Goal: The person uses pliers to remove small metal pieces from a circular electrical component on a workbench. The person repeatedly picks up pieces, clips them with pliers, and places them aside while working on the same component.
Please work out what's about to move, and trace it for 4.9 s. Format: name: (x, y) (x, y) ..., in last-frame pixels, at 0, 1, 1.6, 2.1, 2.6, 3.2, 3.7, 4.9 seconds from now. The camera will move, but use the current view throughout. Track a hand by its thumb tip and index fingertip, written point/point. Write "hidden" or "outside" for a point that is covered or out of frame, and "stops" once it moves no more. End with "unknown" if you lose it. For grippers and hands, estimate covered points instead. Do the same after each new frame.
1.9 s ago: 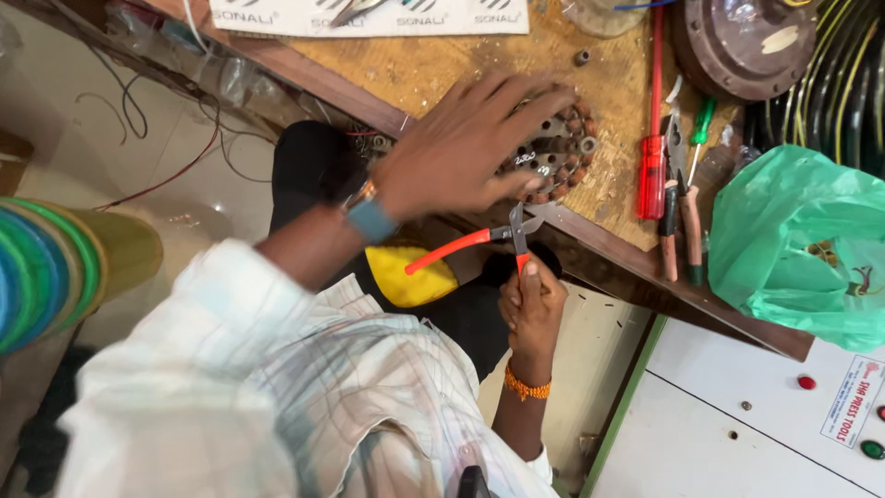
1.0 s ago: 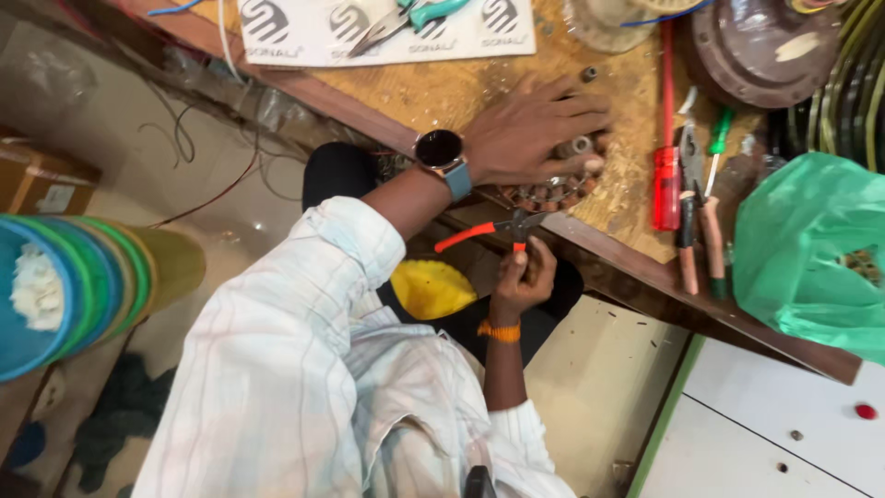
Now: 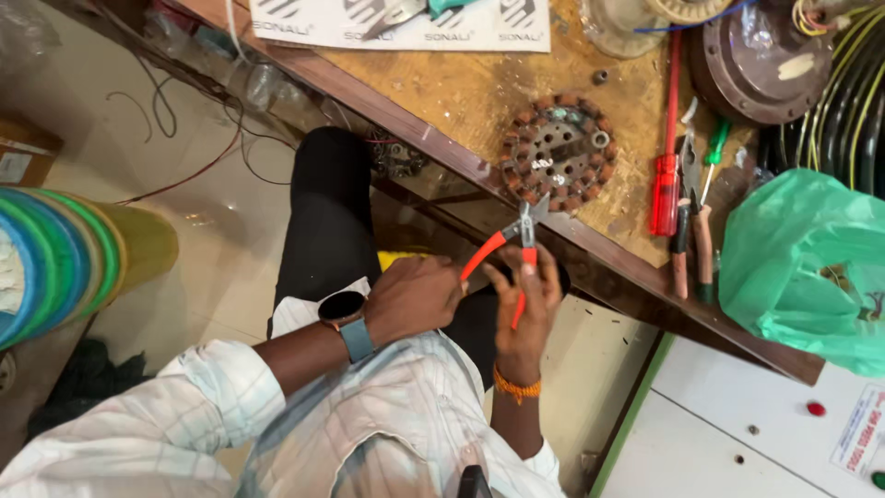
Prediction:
red-handled cutting pliers: (521, 232) (505, 245) (572, 301) (607, 291) (537, 247) (539, 244) (537, 247) (522, 232)
round copper-wound motor stator: (559, 152) (564, 157) (572, 160) (576, 156) (576, 156) (570, 157) (568, 156) (558, 156)
left hand: (461, 290)/(446, 291) (615, 157)/(620, 141) (570, 172)/(581, 123) (568, 286)/(535, 323) (584, 209)/(616, 132) (611, 150)/(623, 107) (599, 143)/(628, 113) (583, 155)/(623, 125)
right hand: (533, 264)/(535, 239) (474, 246)/(467, 250) (564, 314)/(545, 289) (627, 323)/(617, 289) (557, 277)/(542, 251) (559, 273)/(544, 247) (558, 275)/(539, 249) (533, 260)/(525, 255)

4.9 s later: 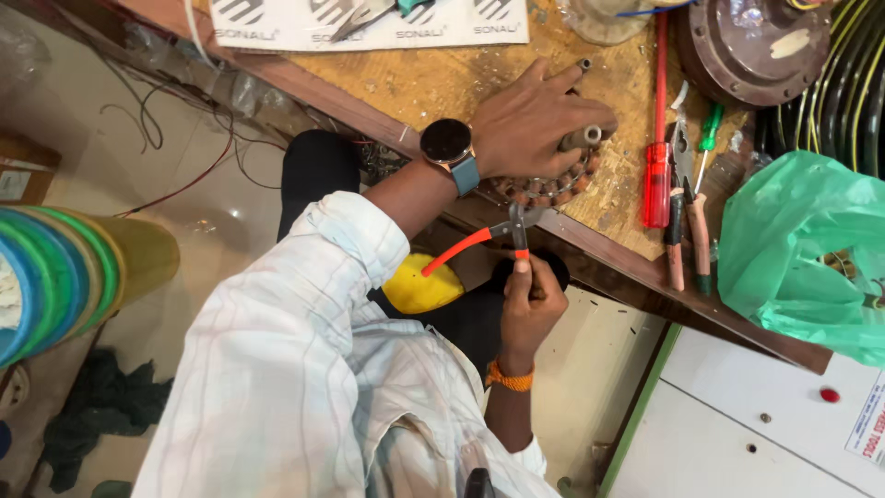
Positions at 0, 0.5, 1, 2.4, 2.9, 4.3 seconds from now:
red-handled cutting pliers: (512, 231) (510, 227) (508, 229) (506, 246) (553, 316) (536, 236)
round copper-wound motor stator: (546, 152) (545, 151) (548, 148) (556, 154) (547, 171) (561, 142)
left hand: (570, 150)/(608, 118) (597, 164)/(636, 96) (430, 294)/(435, 284) (593, 152)/(612, 130) (597, 185)/(633, 102) (585, 157)/(613, 84)
right hand: (523, 259)/(516, 254) (534, 256)/(510, 253) (520, 262)/(516, 240) (485, 251)/(486, 245) (534, 323)/(520, 311) (552, 264)/(542, 238)

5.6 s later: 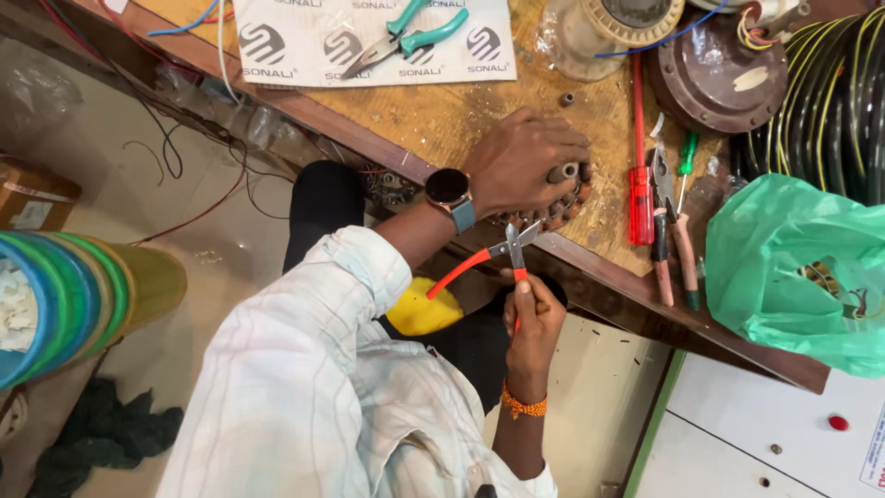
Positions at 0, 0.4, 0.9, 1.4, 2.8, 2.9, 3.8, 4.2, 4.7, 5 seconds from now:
red-handled cutting pliers: (509, 249) (512, 256) (508, 247) (503, 250) (570, 296) (565, 291) (522, 268) (517, 265) (516, 253) (504, 250)
left hand: (571, 180)/(580, 156) (497, 195)/(486, 184) (436, 324)/(435, 320) (583, 188)/(600, 105) (518, 288)/(517, 294) (524, 298)/(537, 330) (575, 198)/(585, 121) (581, 185)/(591, 141) (583, 190)/(589, 141) (556, 193)/(590, 149)
right hand: (522, 279)/(504, 272) (539, 291)/(511, 280) (498, 282)/(457, 262) (491, 277)/(458, 273) (602, 320)/(572, 288) (587, 302)/(568, 274) (545, 298)/(532, 271) (542, 294)/(518, 277) (528, 284)/(512, 282) (490, 274)/(493, 271)

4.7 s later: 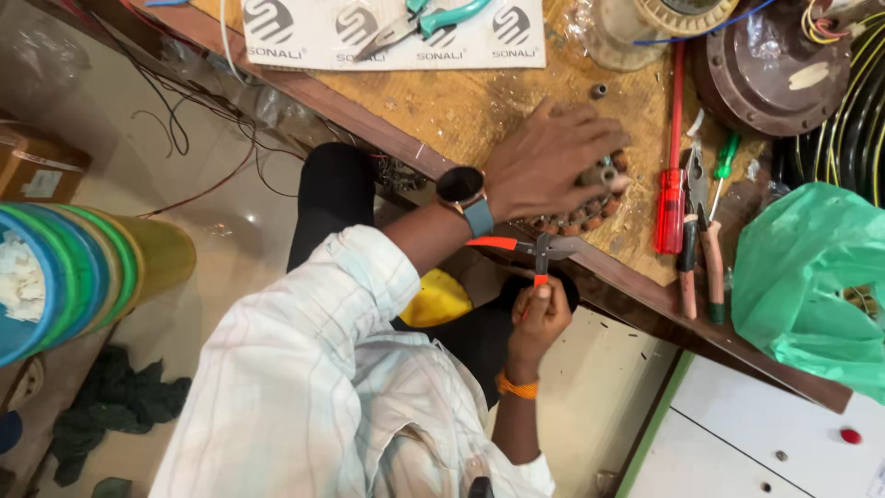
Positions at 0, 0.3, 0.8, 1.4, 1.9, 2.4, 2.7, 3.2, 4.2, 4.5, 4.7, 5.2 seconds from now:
red-handled cutting pliers: (535, 249) (523, 244) (533, 252) (541, 257) (525, 256) (528, 246) (527, 254) (526, 258) (562, 325) (574, 332) (586, 319) (571, 278)
left hand: (616, 189)/(626, 134) (585, 189)/(627, 143) (594, 174)/(634, 146) (459, 296)/(453, 294) (450, 309)/(447, 299) (631, 182)/(642, 142) (603, 183)/(638, 150) (611, 189)/(634, 157) (601, 185)/(627, 169) (611, 198)/(659, 124) (550, 289)/(543, 281) (534, 293)/(516, 328)
right hand: (546, 283)/(529, 278) (506, 269)/(509, 265) (535, 296)/(539, 267) (545, 300)/(548, 272) (516, 273)/(476, 266) (513, 269)/(481, 270) (509, 280)/(484, 278) (508, 285)/(486, 289) (548, 329)/(525, 330) (589, 352)/(562, 344) (607, 341)/(572, 326) (579, 299)/(587, 268)

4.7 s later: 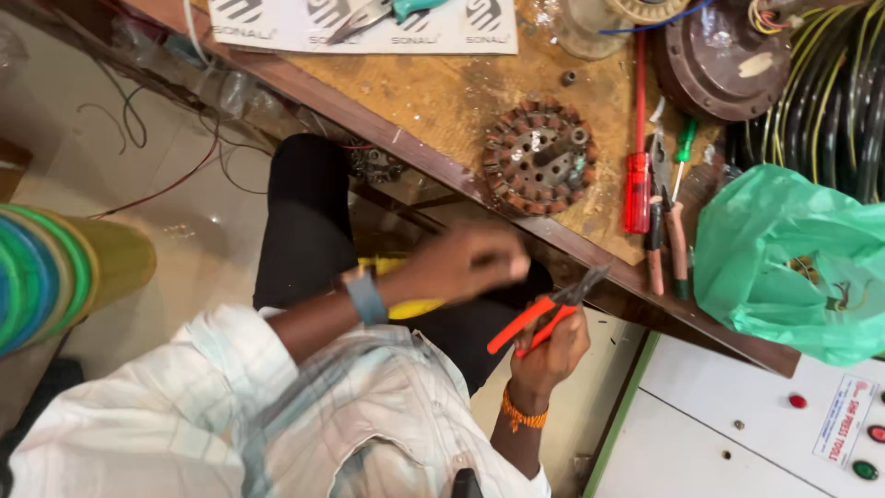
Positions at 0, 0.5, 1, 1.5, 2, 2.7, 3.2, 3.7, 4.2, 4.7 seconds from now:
red-handled cutting pliers: (559, 300) (542, 261) (516, 248) (510, 233) (499, 229) (509, 221) (505, 234) (502, 236) (487, 238) (504, 268)
round copper-wound motor stator: (539, 158) (539, 158) (539, 158) (542, 160) (545, 165) (548, 156) (548, 165) (548, 165) (552, 160) (561, 161)
left hand: (524, 272)/(516, 266) (508, 279)/(492, 314) (529, 209)/(542, 131) (582, 161)/(596, 117) (589, 185)/(593, 124) (588, 176)/(613, 116) (445, 293)/(431, 287) (569, 212)/(592, 111) (581, 162)/(608, 111) (586, 164)/(613, 114)
right hand: (579, 319)/(545, 308) (551, 281)/(557, 251) (534, 276)/(525, 249) (532, 263)/(518, 237) (505, 248)/(506, 244) (527, 258)/(518, 238) (513, 271)/(510, 245) (498, 270)/(455, 242) (457, 251)/(453, 248) (485, 275)/(480, 259)

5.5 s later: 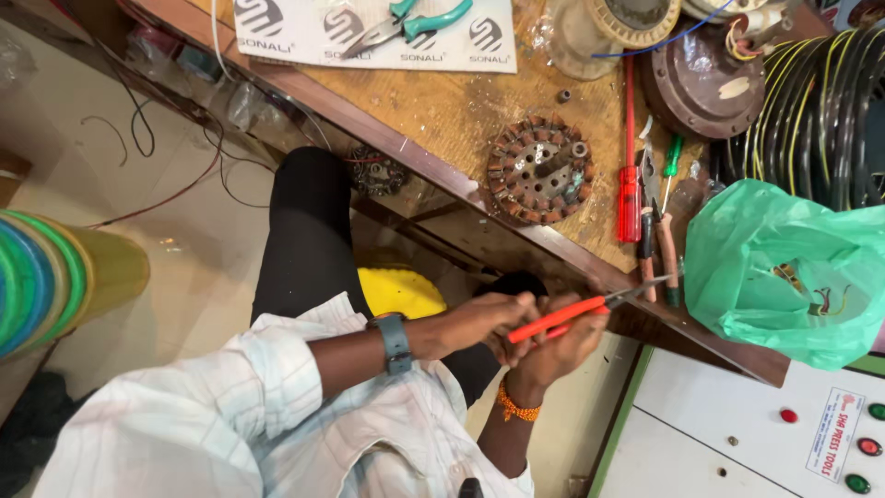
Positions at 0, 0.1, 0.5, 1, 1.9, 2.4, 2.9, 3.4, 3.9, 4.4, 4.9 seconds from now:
red-handled cutting pliers: (586, 306) (562, 300) (526, 278) (537, 265) (507, 243) (492, 244) (502, 237) (509, 236) (506, 241) (502, 241) (488, 238)
left hand: (523, 298)/(530, 341) (523, 295)/(524, 339) (497, 276)/(484, 316) (484, 248)/(479, 204) (571, 168)/(577, 128) (541, 176)/(582, 136) (560, 170)/(587, 135) (580, 178)/(596, 121) (434, 301)/(430, 296) (515, 212)/(507, 164) (583, 175)/(590, 146)
right hand: (611, 320)/(575, 308) (586, 314)/(563, 282) (524, 293)/(513, 286) (547, 301)/(544, 272) (517, 271)/(514, 251) (497, 258)/(488, 254) (513, 267)/(519, 253) (522, 266)/(515, 252) (505, 275)/(514, 250) (493, 263)/(453, 252) (467, 259)/(447, 254)

